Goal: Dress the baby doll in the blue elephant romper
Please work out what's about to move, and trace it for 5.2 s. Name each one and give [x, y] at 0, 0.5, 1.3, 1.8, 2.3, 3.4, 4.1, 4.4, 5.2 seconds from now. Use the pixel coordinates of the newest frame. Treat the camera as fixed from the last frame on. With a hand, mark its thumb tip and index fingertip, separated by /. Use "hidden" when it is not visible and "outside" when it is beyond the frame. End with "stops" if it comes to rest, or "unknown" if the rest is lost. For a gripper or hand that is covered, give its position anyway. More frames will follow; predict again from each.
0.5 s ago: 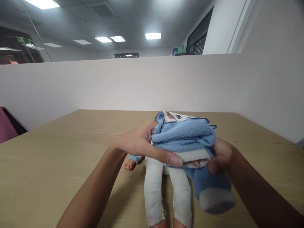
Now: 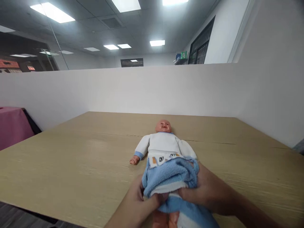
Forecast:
blue elephant romper: [172, 182] [168, 203] [165, 189] [162, 195] [165, 182] [174, 188] [174, 181] [177, 180] [178, 181]
right hand: [175, 194]/[165, 167] [173, 211]/[162, 194] [170, 195]/[169, 186] [165, 199]/[160, 189] [167, 189]/[160, 173] [186, 177]/[181, 169] [187, 184]/[177, 178] [189, 167]/[179, 164] [187, 163]/[178, 161]

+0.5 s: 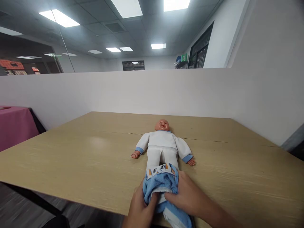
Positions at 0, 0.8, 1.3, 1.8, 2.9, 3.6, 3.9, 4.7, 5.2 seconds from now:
blue elephant romper: [164, 189] [162, 177] [159, 183] [162, 171] [169, 176] [170, 171] stops
left hand: [157, 188]/[154, 177] [154, 178]/[154, 164] [151, 193]/[154, 184] [149, 173]/[147, 165] [170, 167]/[167, 161] [167, 167]/[168, 162] [165, 169]/[169, 166] [162, 177]/[172, 171] [158, 175]/[168, 172]
right hand: [168, 193]/[159, 181] [166, 182]/[166, 175] [162, 185]/[158, 177] [164, 177]/[158, 164] [180, 168]/[177, 162] [180, 172]/[173, 170] [183, 159]/[175, 158] [182, 157]/[174, 156] [186, 170]/[172, 160]

